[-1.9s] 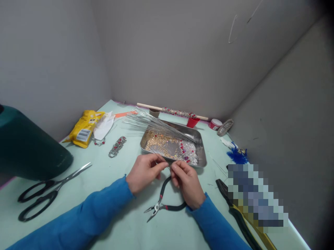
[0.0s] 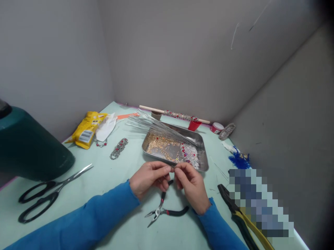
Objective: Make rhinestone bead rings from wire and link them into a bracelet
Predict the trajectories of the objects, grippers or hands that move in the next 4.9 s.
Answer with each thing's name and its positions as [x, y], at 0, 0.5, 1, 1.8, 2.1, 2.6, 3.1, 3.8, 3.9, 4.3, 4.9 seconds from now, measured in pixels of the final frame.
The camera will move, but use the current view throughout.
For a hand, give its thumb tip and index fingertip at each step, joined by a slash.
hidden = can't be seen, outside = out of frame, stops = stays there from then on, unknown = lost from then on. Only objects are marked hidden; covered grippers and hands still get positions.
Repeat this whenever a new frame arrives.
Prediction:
thin silver wire strand: [173, 167] [173, 167] [185, 169] [176, 166] [174, 167] [175, 170] [169, 173] [167, 175] stops
left hand: [173, 168]/[173, 172] [173, 165]/[172, 171] [180, 182]/[178, 189] [168, 168]/[169, 165] [168, 171]/[170, 174] [176, 171]/[175, 171] [174, 166]/[172, 171] [173, 168]/[172, 174] [173, 169]/[171, 173] [174, 167]/[171, 174] [172, 169]/[170, 171]
right hand: [176, 168]/[175, 172] [177, 167]/[176, 170] [194, 160]/[194, 166] [181, 169]/[181, 172] [179, 170]/[179, 174] [177, 171]/[178, 176] [166, 174]/[163, 184] [168, 175]/[168, 188] stops

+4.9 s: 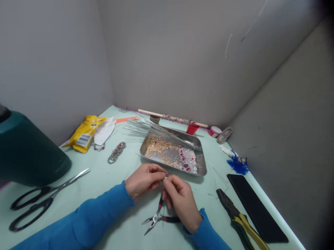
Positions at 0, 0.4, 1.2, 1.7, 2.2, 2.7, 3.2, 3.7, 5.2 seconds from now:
small black-handled needle-nose pliers: [159, 217] [159, 217] [171, 196] [164, 181] [168, 181] [167, 181] [170, 182] [168, 181] [171, 183]
thin silver wire strand: [164, 178] [162, 176] [158, 174] [156, 171] [157, 172] [156, 172] [159, 168] [158, 171] [164, 169]
small rhinestone bead link: [166, 175] [165, 168] [161, 161] [159, 159] [160, 160] [160, 161] [160, 160] [161, 161] hidden
left hand: [169, 174]/[168, 175] [167, 170]/[166, 169] [161, 163]/[162, 161] [159, 161]/[161, 159] [161, 163]/[162, 161] [161, 163]/[163, 160] [163, 162]/[163, 160] [161, 162]/[163, 159] [163, 166]/[165, 166]
right hand: [164, 179]/[165, 192] [169, 191]/[170, 189] [171, 199]/[171, 197] [169, 174]/[159, 189] [170, 174]/[162, 190] [170, 173]/[160, 189] [173, 173]/[164, 192] [172, 173]/[158, 188] [160, 186]/[160, 194]

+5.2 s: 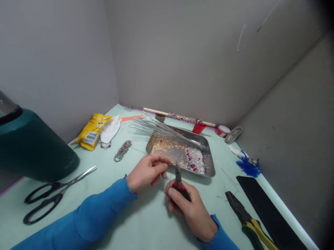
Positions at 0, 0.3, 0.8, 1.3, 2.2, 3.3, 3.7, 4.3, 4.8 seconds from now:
small black-handled needle-nose pliers: [180, 184] [184, 185] [186, 179] [182, 178] [181, 179] [181, 178] [181, 179] [182, 180] [183, 185]
thin silver wire strand: [170, 169] [174, 171] [166, 181] stops
small rhinestone bead link: hidden [152, 141] [167, 159] [167, 162] [167, 162] [166, 162] [168, 162] [170, 162] [169, 172]
left hand: [170, 166]/[172, 165] [152, 144]/[153, 142] [169, 158]/[167, 161] [171, 163]/[168, 164] [170, 165]/[167, 165] [167, 164]/[167, 164] [166, 165]/[168, 167] [171, 163]/[170, 168] [170, 170]/[168, 175]
right hand: [167, 187]/[167, 194] [173, 193]/[175, 201] [179, 182]/[180, 182] [177, 181]/[182, 176] [175, 181]/[182, 182] [175, 180]/[178, 189] [175, 181]/[180, 188] [176, 182]/[178, 185] [177, 187]/[181, 190]

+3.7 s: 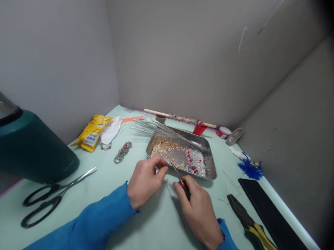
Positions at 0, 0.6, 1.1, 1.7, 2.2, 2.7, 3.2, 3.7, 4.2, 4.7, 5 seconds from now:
small black-handled needle-nose pliers: [182, 182] [183, 183] [185, 188] [184, 182] [184, 182] [184, 182] [183, 182] [177, 183] [188, 180] [181, 186] [178, 187]
small rhinestone bead link: [169, 164] [170, 164] [170, 175] [170, 164] [170, 164] [170, 164] [168, 165] [167, 164] [166, 163] [172, 168] [170, 166]
left hand: [167, 167]/[169, 169] [172, 166]/[171, 170] [171, 173]/[169, 178] [172, 167]/[171, 169] [172, 167]/[172, 168] [171, 168]/[173, 168] [167, 169]/[169, 173] [161, 167]/[165, 172] [169, 166]/[172, 155] [171, 167]/[174, 173] [169, 170]/[166, 181]
right hand: [176, 184]/[181, 191] [177, 185]/[179, 188] [178, 190]/[182, 193] [179, 184]/[180, 184] [178, 184]/[182, 185] [178, 184]/[182, 188] [178, 183]/[185, 187] [176, 183]/[182, 186] [181, 178]/[183, 190] [174, 185]/[182, 197] [174, 187]/[180, 193]

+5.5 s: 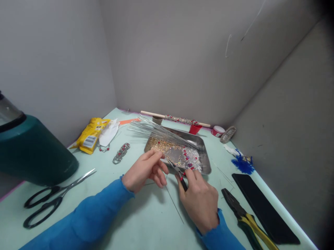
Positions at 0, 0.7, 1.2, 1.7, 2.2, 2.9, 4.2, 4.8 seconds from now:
small black-handled needle-nose pliers: [182, 176] [182, 174] [184, 178] [177, 176] [176, 176] [175, 177] [180, 191] [168, 180]
small rhinestone bead link: [164, 159] [167, 161] [168, 162] [168, 161] [167, 160] [167, 161] [173, 177] hidden
left hand: [164, 152]/[166, 157] [166, 160]/[169, 159] [166, 162]/[170, 163] [166, 162]/[170, 163] [162, 166]/[168, 162] [162, 168]/[166, 165] [174, 179]/[175, 184] [172, 176]/[173, 173]
right hand: [180, 177]/[185, 179] [180, 176]/[184, 171] [177, 177]/[178, 186] [177, 177]/[176, 190] [175, 178]/[176, 192] [171, 180]/[175, 193] [180, 178]/[175, 179] [185, 167]/[182, 174]

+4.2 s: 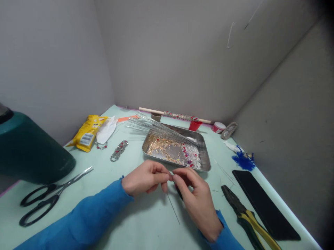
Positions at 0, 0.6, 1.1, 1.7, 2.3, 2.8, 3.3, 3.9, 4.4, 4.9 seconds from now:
small black-handled needle-nose pliers: [178, 189] [165, 177] stops
thin silver wire strand: [168, 196] [168, 196] [163, 189] [166, 173] [160, 183] [165, 177] [161, 179] [159, 180] [160, 179] [155, 182]
rhinestone bead wire ring: [114, 158] [114, 158] [114, 158] [114, 158] [114, 158] [114, 158] [113, 157] [112, 157] [119, 154] [131, 161]
left hand: [172, 176]/[173, 182] [169, 173]/[171, 171] [158, 160]/[158, 164] [146, 155]/[148, 158] [162, 168]/[162, 173] [151, 168]/[155, 170] [121, 155]/[124, 156] [108, 153]/[110, 150] [120, 152]/[117, 153] [132, 159]/[131, 161]
right hand: [178, 175]/[173, 176] [183, 165]/[180, 171] [164, 181]/[166, 186] [170, 177]/[172, 180] [162, 179]/[164, 188] [167, 179]/[170, 185] [169, 178]/[172, 184] [167, 180]/[169, 185] [165, 183]/[168, 188] [165, 177]/[163, 182]

